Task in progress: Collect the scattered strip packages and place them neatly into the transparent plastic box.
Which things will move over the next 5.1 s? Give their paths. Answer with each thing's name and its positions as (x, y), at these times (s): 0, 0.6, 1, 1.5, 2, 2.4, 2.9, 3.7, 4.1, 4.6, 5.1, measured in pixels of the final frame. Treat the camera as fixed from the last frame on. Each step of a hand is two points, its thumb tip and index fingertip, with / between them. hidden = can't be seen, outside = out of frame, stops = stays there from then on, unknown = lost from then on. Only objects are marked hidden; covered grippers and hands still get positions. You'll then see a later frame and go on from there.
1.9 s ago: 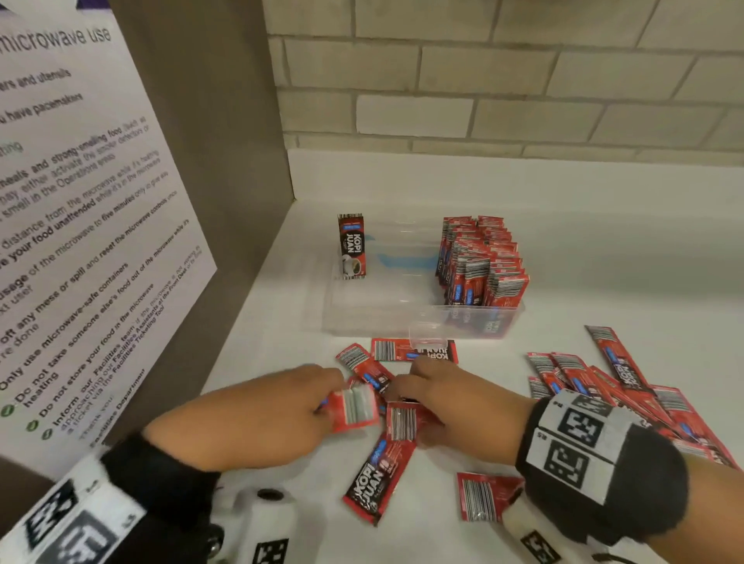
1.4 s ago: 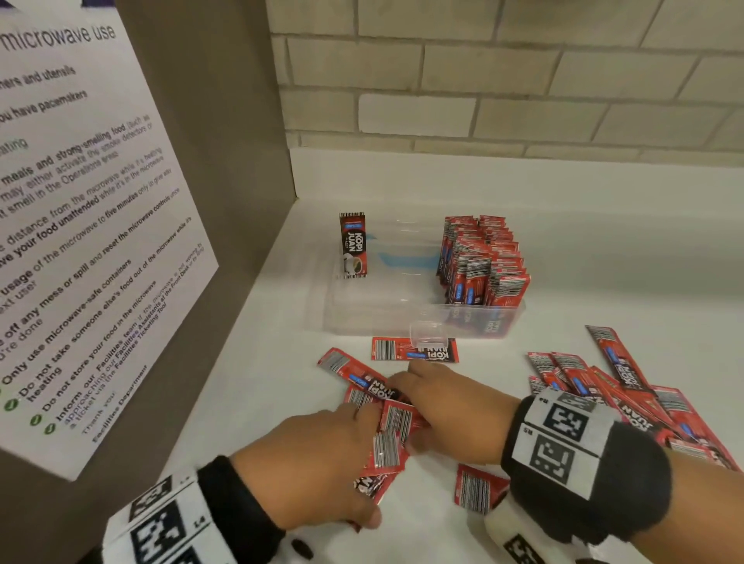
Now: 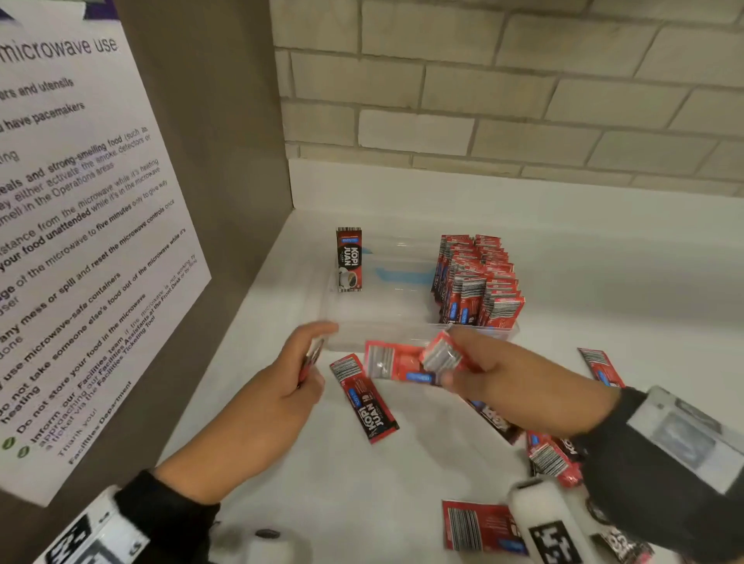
bunch of red coffee sachets: (312, 358) (315, 375) (269, 382) (274, 399) (269, 385) (287, 341) (381, 287) (374, 207) (377, 244) (402, 252) (466, 275)
red coffee sachet: (364, 398) (364, 398) (364, 429) (384, 429) (369, 446) (401, 317) hidden hidden hidden hidden hidden
red coffee sachet: (407, 368) (407, 368) (407, 368) (394, 399) (380, 433) (377, 316) hidden hidden hidden hidden hidden
left hand: (321, 365)/(345, 334) (327, 309)/(329, 286) (290, 329)/(290, 307) (294, 385)/(296, 313) (300, 358)/(276, 296) (306, 313)/(289, 266) (381, 255)/(387, 239) (343, 187)/(338, 189) (354, 212)/(344, 208) (344, 221)/(371, 233) (406, 289)/(435, 273)
right hand: (432, 372)/(423, 362) (295, 404)/(309, 361) (374, 448)/(375, 422) (406, 433)/(384, 378) (413, 432)/(389, 402) (404, 350)/(395, 328) (397, 291)/(357, 273) (390, 234)/(372, 199) (386, 251)/(370, 226) (398, 247)/(375, 228) (469, 264)/(443, 253)

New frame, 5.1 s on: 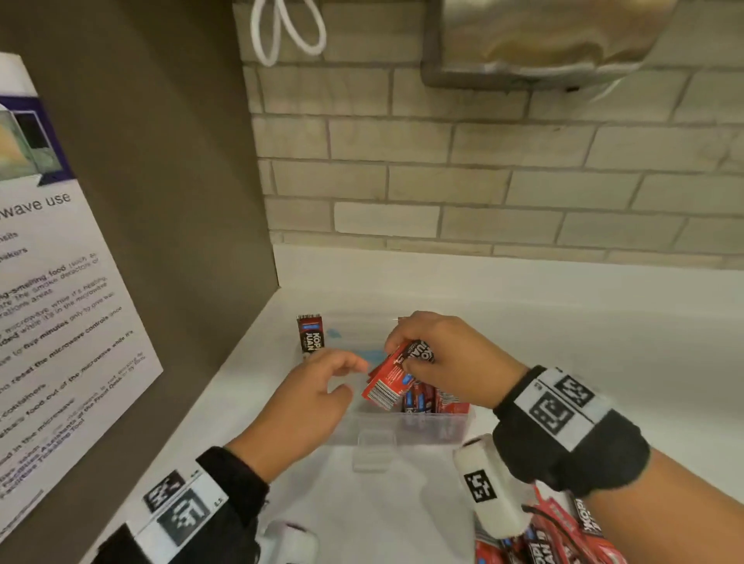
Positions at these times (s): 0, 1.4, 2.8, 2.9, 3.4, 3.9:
bunch of red coffee sachets: (396, 372) (422, 395) (426, 400) stops
left hand: (345, 383)/(371, 368) (408, 407)/(429, 370) (392, 332)/(423, 350) (393, 316)/(449, 348) (390, 311)/(448, 355) (393, 325)/(397, 308)
right hand: (405, 359)/(380, 347) (479, 334)/(476, 331) (492, 329)/(461, 332) (484, 332)/(442, 336) (479, 333)/(436, 338) (539, 347)/(513, 341)

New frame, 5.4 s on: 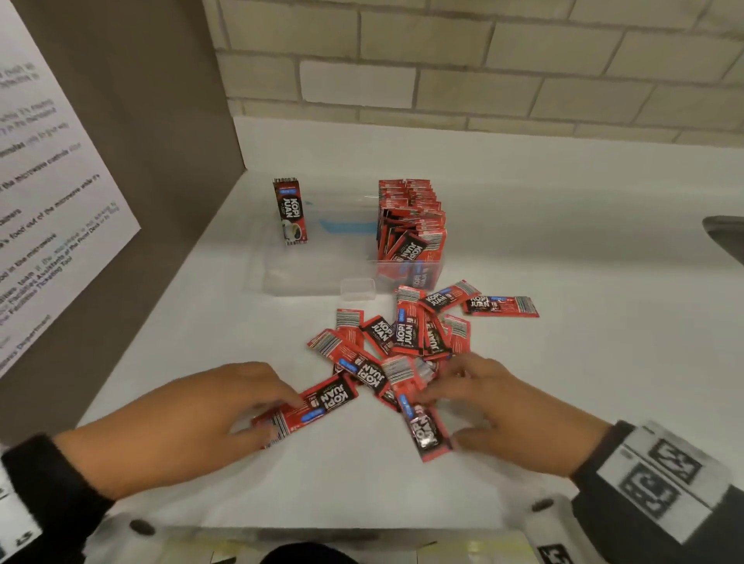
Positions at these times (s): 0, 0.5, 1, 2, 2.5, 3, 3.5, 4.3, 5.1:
bunch of red coffee sachets: (416, 409) (460, 385) (502, 337) (439, 339) (442, 333) (452, 336) (409, 342) (372, 245) (338, 154)
red coffee sachet: (312, 406) (270, 395) (250, 390) (371, 284) hidden hidden hidden hidden hidden
left hand: (282, 436)/(318, 416) (279, 416)/(282, 394) (215, 388)/(257, 372) (357, 298)/(382, 286) (403, 302)/(452, 305) (383, 299)/(396, 276) (382, 347)/(412, 326) (382, 296)/(397, 207) (356, 135)/(352, 101)
right hand: (444, 436)/(402, 391) (457, 380)/(440, 338) (491, 366)/(469, 319) (435, 344)/(427, 307) (432, 329)/(412, 311) (448, 340)/(443, 308) (409, 337)/(405, 311) (369, 277)/(365, 229) (344, 204)/(336, 143)

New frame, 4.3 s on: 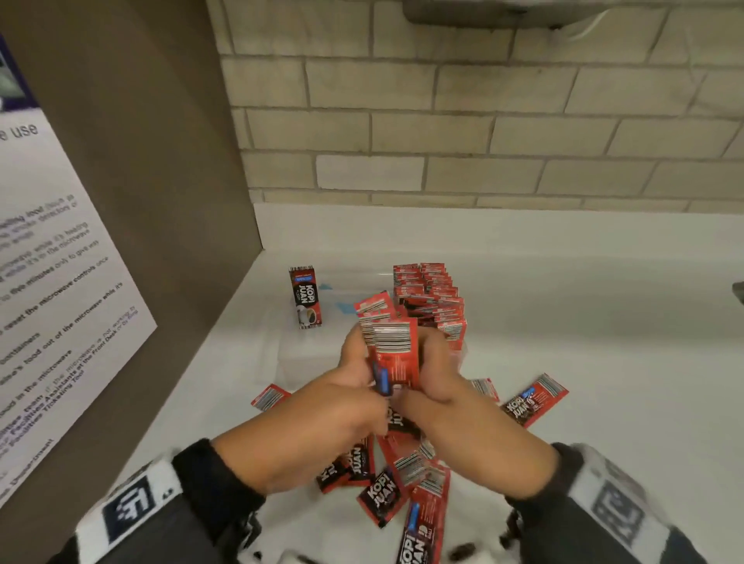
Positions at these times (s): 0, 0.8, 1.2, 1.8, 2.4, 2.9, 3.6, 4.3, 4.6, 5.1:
bunch of red coffee sachets: (392, 355) (355, 261) (349, 288) (366, 299) (378, 295) (378, 302) stops
red coffee sachet: (534, 400) (534, 400) hidden hidden hidden hidden hidden (525, 414) (516, 455) (504, 466)
bunch of red coffee sachets: (389, 483) (389, 483) (389, 483) (389, 483) (389, 483) (389, 483) (389, 483) (389, 483) (382, 460) (366, 473)
left hand: (406, 420)/(416, 311) (373, 243)/(368, 214) (335, 265)/(339, 235) (360, 293)/(377, 271) (382, 292)/(386, 275) (378, 303)/(366, 257) (360, 288)/(362, 240) (282, 471)/(302, 405) (301, 482)/(336, 412) (318, 486)/(336, 447)
right hand: (389, 387)/(383, 336) (361, 304)/(353, 250) (449, 240)/(467, 205) (486, 213)/(491, 194) (468, 224)/(464, 210) (467, 227)/(459, 217) (469, 227)/(463, 221) (542, 419)/(498, 388) (527, 471)/(512, 432) (491, 463)/(461, 415)

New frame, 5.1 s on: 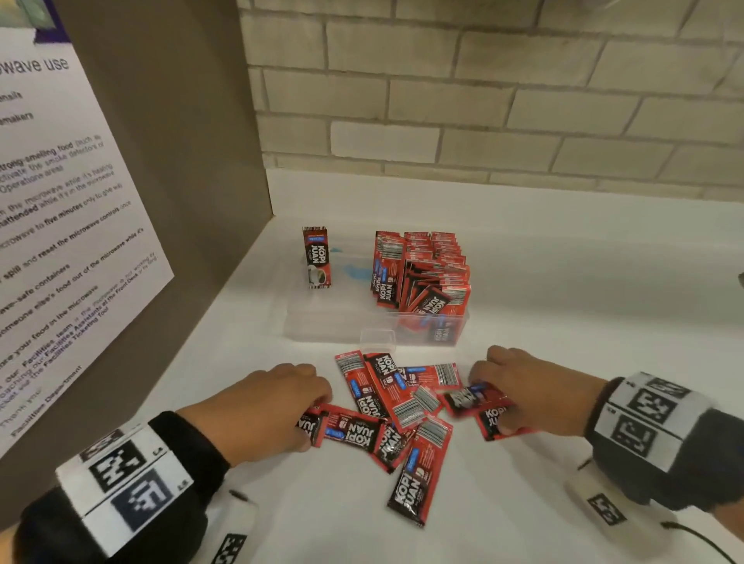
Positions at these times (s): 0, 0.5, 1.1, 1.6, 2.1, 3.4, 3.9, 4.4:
red coffee sachet: (500, 422) (513, 458) hidden hidden hidden hidden hidden hidden
bunch of red coffee sachets: (372, 413) (378, 389) (402, 405) (408, 421) (392, 432) (296, 306) (313, 291) (305, 330)
left hand: (324, 430)/(342, 397) (336, 396)/(355, 396) (372, 401)/(401, 386) (378, 425)/(420, 392) (343, 435)/(342, 411) (313, 302)/(299, 267) (326, 342)/(307, 289) (318, 381)/(295, 311)
right hand: (488, 420)/(461, 376) (508, 447)/(490, 422) (440, 442)/(403, 386) (439, 441)/(415, 385) (430, 442)/(428, 420) (311, 373)/(281, 340) (301, 355)/(292, 312) (302, 383)/(298, 321)

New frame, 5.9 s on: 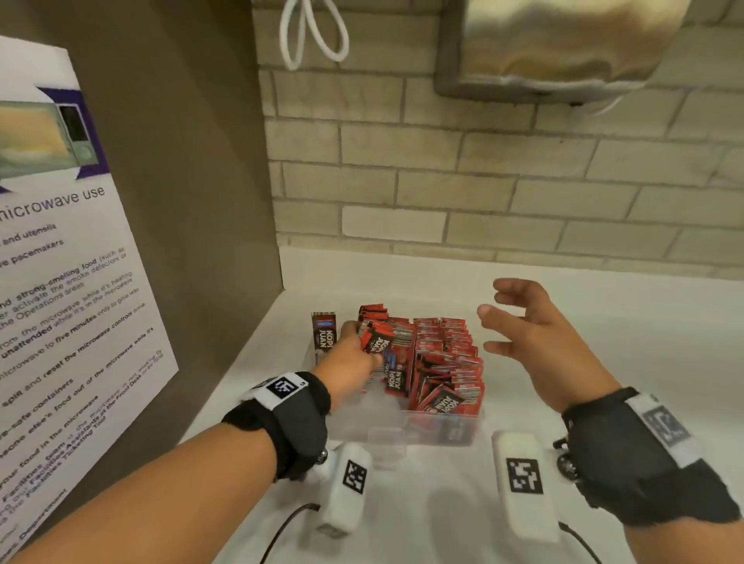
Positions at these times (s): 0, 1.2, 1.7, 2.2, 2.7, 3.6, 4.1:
bunch of red coffee sachets: (374, 331) (396, 358) (399, 361) (399, 362) (398, 369) (403, 365) (408, 366)
left hand: (379, 356)/(372, 329) (395, 375)/(413, 370) (403, 398)/(406, 389) (392, 394)/(415, 386) (361, 366)/(366, 322) (380, 392)/(404, 368) (396, 385)/(417, 360)
right hand: (479, 305)/(487, 281) (485, 378)/(473, 381) (484, 380)/(469, 385) (484, 384)/(468, 387) (498, 374)/(486, 374) (493, 335)/(452, 333) (494, 336)/(456, 333)

